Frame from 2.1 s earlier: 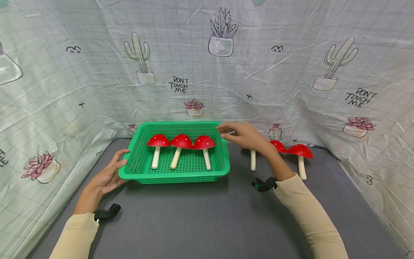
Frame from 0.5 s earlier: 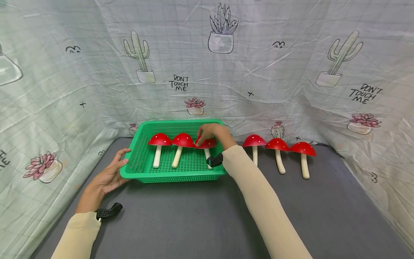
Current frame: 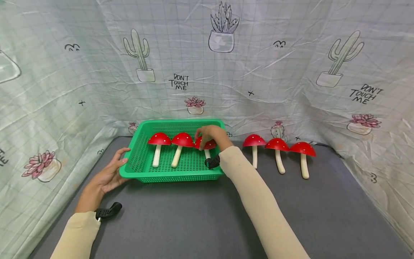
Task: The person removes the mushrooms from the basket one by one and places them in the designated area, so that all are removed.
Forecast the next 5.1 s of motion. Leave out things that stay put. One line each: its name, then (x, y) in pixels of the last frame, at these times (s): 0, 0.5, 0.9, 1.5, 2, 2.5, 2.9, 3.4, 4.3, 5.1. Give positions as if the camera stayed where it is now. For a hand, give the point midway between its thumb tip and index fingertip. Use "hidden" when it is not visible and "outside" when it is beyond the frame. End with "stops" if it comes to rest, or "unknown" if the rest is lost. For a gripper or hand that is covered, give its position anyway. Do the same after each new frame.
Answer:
red-capped toy mushroom: (206, 147) (207, 150) (207, 151) (206, 150) (206, 152) (206, 150) (205, 145) (204, 143) (199, 141) (206, 135)
right hand: (196, 145) (197, 148) (198, 149) (200, 149) (199, 151) (198, 148) (198, 141) (198, 140) (193, 135) (201, 127)

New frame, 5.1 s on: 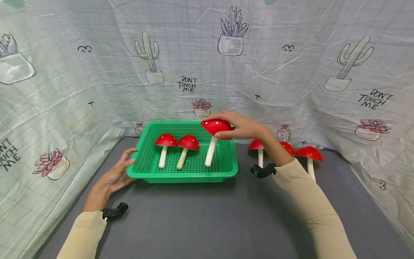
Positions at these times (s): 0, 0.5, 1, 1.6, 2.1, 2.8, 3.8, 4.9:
red-capped toy mushroom: (215, 137) (227, 146) (249, 157) (266, 173) (268, 182) (263, 185) stops
right hand: (209, 129) (222, 137) (248, 149) (262, 165) (263, 174) (259, 175) stops

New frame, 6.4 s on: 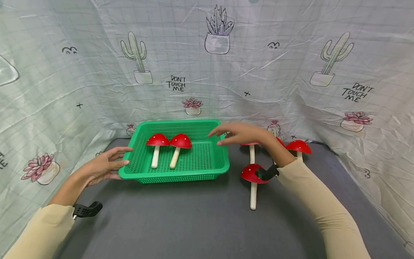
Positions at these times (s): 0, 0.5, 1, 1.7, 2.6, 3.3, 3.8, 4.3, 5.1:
red-capped toy mushroom: (179, 147) (179, 147) (179, 147) (179, 147) (178, 150) (178, 151) (178, 151) (181, 149) (197, 136)
right hand: (213, 142) (187, 131) (177, 133) (175, 142) (175, 148) (174, 148) (173, 148) (175, 144) (194, 132)

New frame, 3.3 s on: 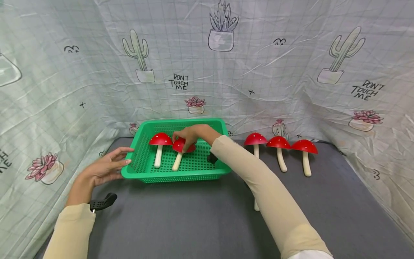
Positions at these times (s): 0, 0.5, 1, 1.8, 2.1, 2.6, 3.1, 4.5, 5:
red-capped toy mushroom: (181, 151) (181, 151) (184, 149) (201, 136) (211, 134) (225, 133) (244, 140) (288, 171) (292, 176)
right hand: (176, 148) (176, 147) (178, 144) (197, 132) (209, 129) (225, 130) (244, 135) (288, 166) (290, 172)

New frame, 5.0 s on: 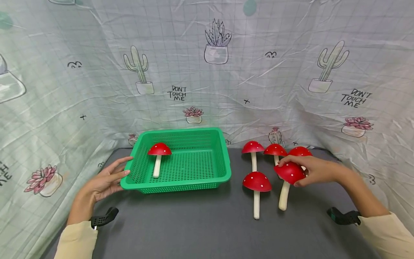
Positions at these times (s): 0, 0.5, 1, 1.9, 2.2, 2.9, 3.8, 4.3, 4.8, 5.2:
red-capped toy mushroom: (288, 181) (289, 185) (289, 185) (283, 187) stops
right hand: (286, 177) (287, 181) (286, 181) (279, 183) (276, 182) (274, 170) (225, 154) (193, 142) (172, 139) (163, 145)

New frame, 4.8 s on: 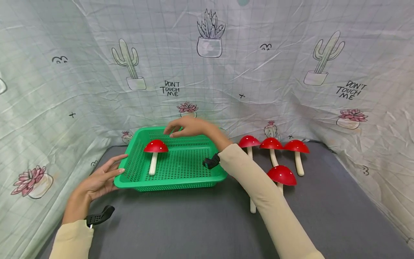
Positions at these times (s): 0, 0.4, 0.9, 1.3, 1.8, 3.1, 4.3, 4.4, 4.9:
red-capped toy mushroom: (155, 153) (155, 153) (155, 153) (155, 153) (154, 156) (156, 164) (156, 163) (155, 163) (152, 158)
right hand: (166, 137) (157, 142) (154, 145) (153, 147) (149, 150) (157, 160) (147, 157) (145, 157) (140, 150)

